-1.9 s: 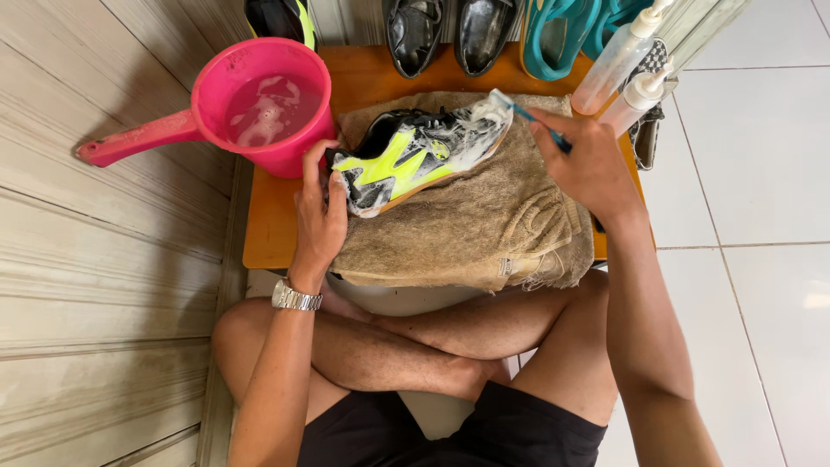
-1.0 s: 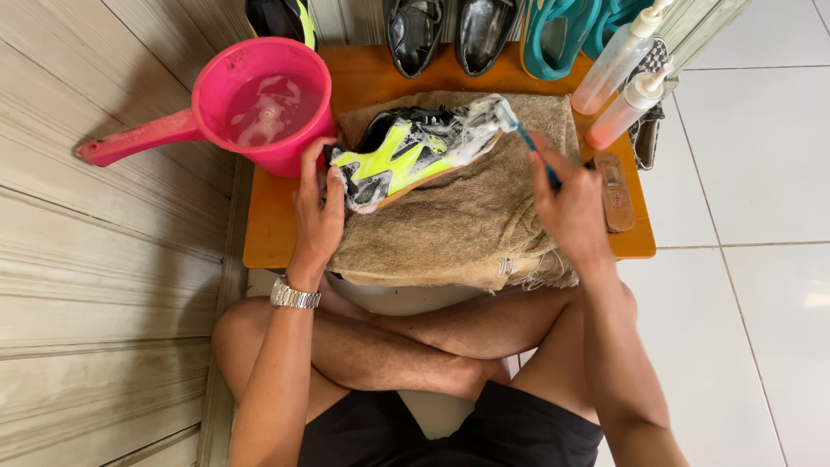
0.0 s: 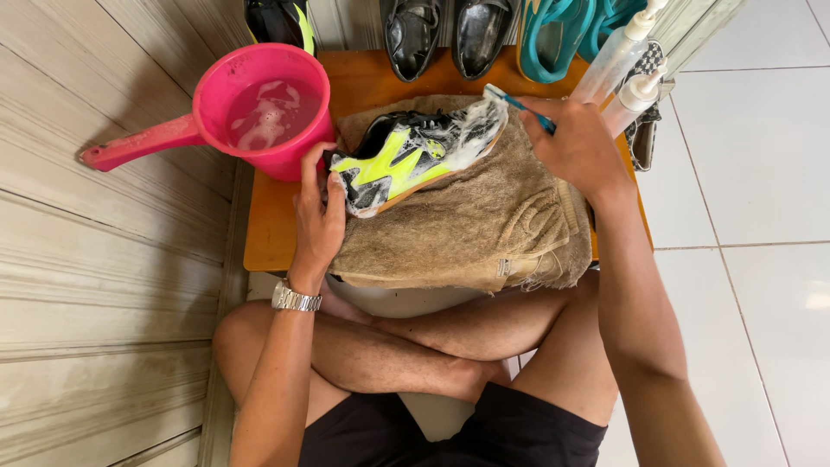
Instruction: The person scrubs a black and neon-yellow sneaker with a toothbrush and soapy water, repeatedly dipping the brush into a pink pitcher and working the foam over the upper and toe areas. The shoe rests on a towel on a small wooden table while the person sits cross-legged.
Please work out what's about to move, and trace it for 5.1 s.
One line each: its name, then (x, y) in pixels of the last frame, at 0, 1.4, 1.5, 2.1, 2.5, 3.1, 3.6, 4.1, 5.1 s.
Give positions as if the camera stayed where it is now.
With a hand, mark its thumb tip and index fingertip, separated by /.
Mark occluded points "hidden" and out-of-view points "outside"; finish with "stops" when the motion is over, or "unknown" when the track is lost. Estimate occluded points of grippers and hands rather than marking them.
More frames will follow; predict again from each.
blue toothbrush: (520, 108) (458, 175) (440, 175) (462, 158) (444, 182) (425, 174) (441, 170) (457, 178) (489, 177)
right hand: (524, 118)/(509, 104) (461, 194)/(457, 170) (443, 198)/(440, 171) (468, 178)/(465, 151) (447, 202)/(439, 174) (433, 194)/(422, 173) (446, 184)/(430, 163) (463, 195)/(451, 174) (493, 192)/(485, 172)

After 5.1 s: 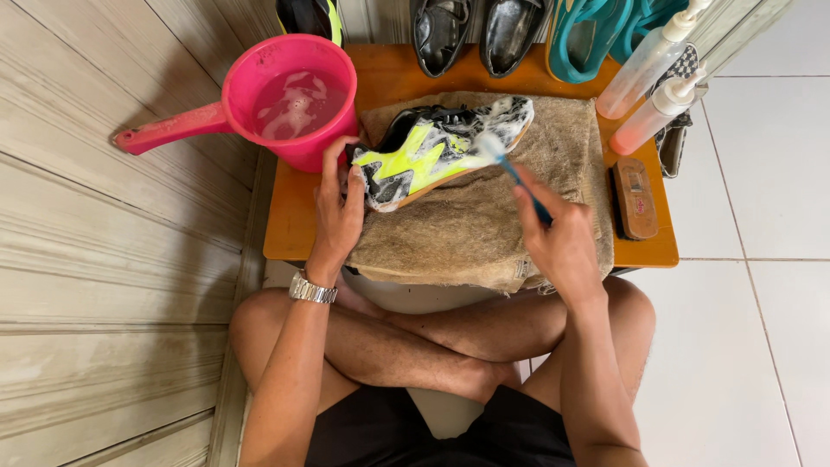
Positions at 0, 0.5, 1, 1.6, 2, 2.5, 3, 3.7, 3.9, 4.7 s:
blue toothbrush: (515, 176) (531, 171) (535, 170) (524, 168) (527, 164) (522, 172) (534, 164) (530, 175) (536, 159) (538, 133)
right hand: (519, 192)/(511, 171) (534, 184)/(525, 161) (538, 185)/(529, 166) (529, 186)/(517, 167) (531, 178)/(525, 153) (525, 187)/(516, 166) (539, 177)/(535, 153) (535, 188)/(525, 168) (543, 173)/(528, 155) (549, 140)/(527, 132)

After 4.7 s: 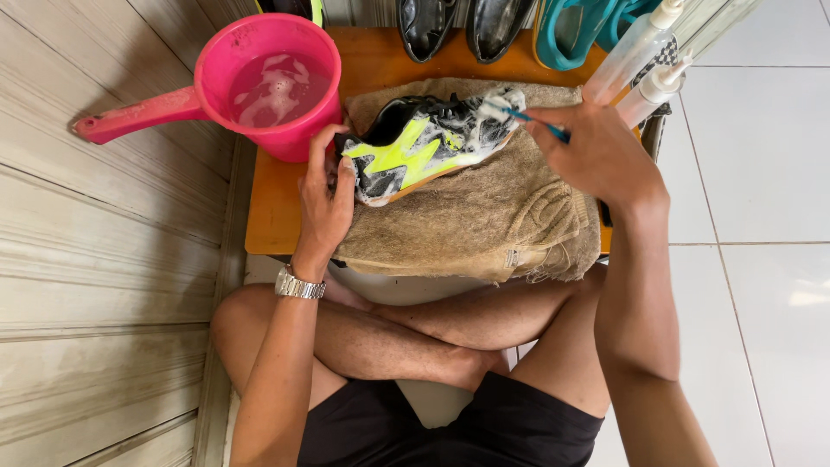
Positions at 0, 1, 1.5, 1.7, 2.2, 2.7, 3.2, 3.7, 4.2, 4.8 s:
blue toothbrush: (527, 119) (527, 127) (546, 121) (533, 133) (540, 168) (509, 164) (518, 145) (510, 142) (488, 150) (460, 150)
right hand: (538, 126)/(516, 118) (533, 140)/(522, 127) (554, 134)/(546, 121) (531, 146)/(525, 129) (547, 183)/(546, 171) (510, 178)/(505, 166) (519, 165)/(511, 160) (518, 152)/(506, 150) (491, 165)/(484, 159) (461, 167)/(464, 158)

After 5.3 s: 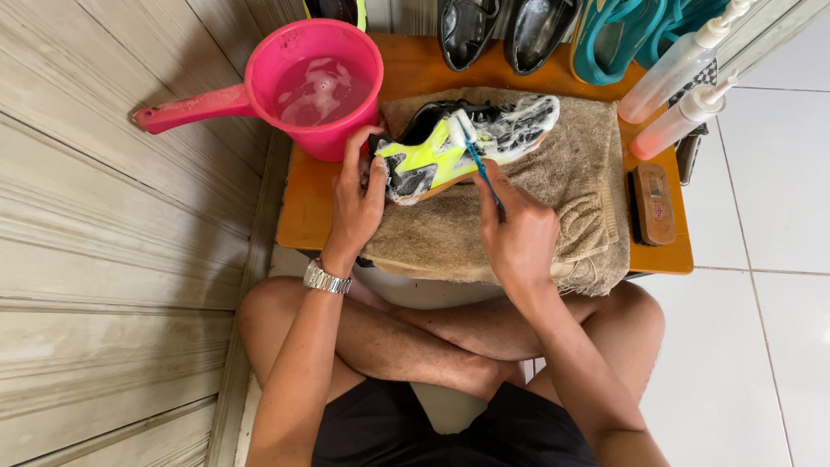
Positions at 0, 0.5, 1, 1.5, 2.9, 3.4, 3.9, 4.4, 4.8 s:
blue toothbrush: (480, 165) (537, 163) (498, 175) (479, 179) (426, 214) (463, 194) (481, 181) (472, 174) (409, 164)
right hand: (483, 181)/(488, 165) (538, 182)/(544, 169) (501, 197)/(496, 176) (474, 198)/(473, 181) (434, 231)/(430, 210) (472, 214)/(472, 192) (477, 198)/(473, 182) (472, 189)/(468, 176) (418, 179)/(421, 165)

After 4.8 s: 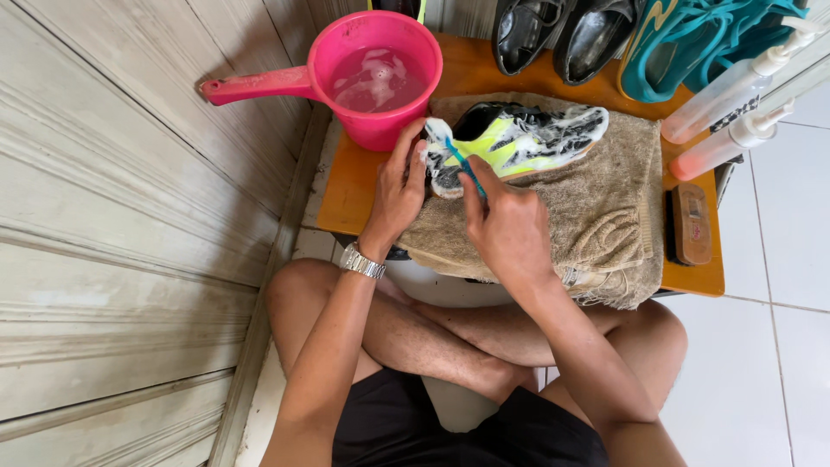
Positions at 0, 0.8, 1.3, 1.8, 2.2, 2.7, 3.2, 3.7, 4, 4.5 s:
blue toothbrush: (460, 160) (549, 177) (577, 182) (595, 187) (614, 176) (604, 169) (614, 182) (639, 161) (629, 153) (612, 155)
left hand: (416, 147)/(431, 120) (432, 152)/(438, 121) (429, 150)/(436, 121) (430, 150)/(436, 122) (432, 149)/(439, 119) (432, 147)/(438, 117) (430, 149)/(438, 120) (435, 157)/(444, 124) stops
right hand: (468, 175)/(471, 162) (543, 195)/(536, 181) (574, 197)/(566, 187) (593, 199)/(584, 185) (612, 191)/(603, 175) (603, 181)/(588, 174) (628, 200)/(600, 213) (636, 174)/(633, 166) (627, 165)/(622, 156) (616, 169)/(608, 160)

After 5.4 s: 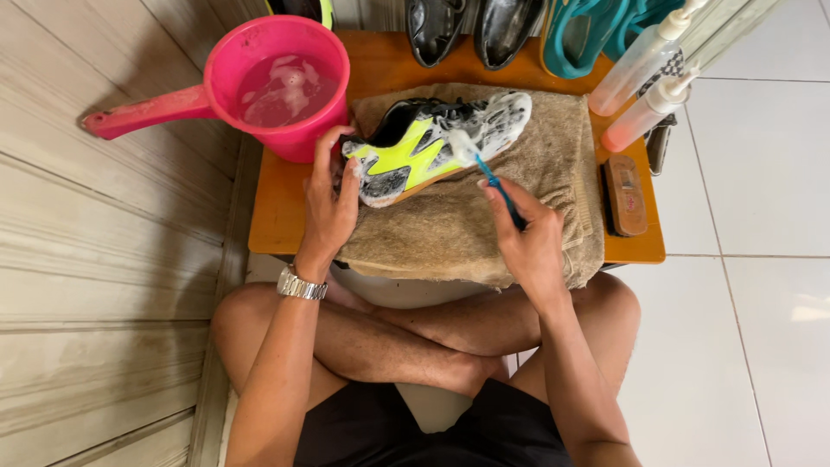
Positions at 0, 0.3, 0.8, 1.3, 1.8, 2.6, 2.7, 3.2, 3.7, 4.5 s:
blue toothbrush: (489, 175) (480, 178) (447, 188) (457, 172) (462, 165) (439, 183) (455, 175) (451, 182) (447, 190) (466, 184)
right hand: (486, 195)/(482, 187) (478, 195)/(471, 187) (446, 204)/(439, 193) (454, 192)/(447, 185) (457, 184)/(456, 175) (439, 200)/(436, 190) (453, 192)/(451, 182) (448, 198)/(446, 186) (445, 209)/(441, 198) (461, 201)/(455, 188)

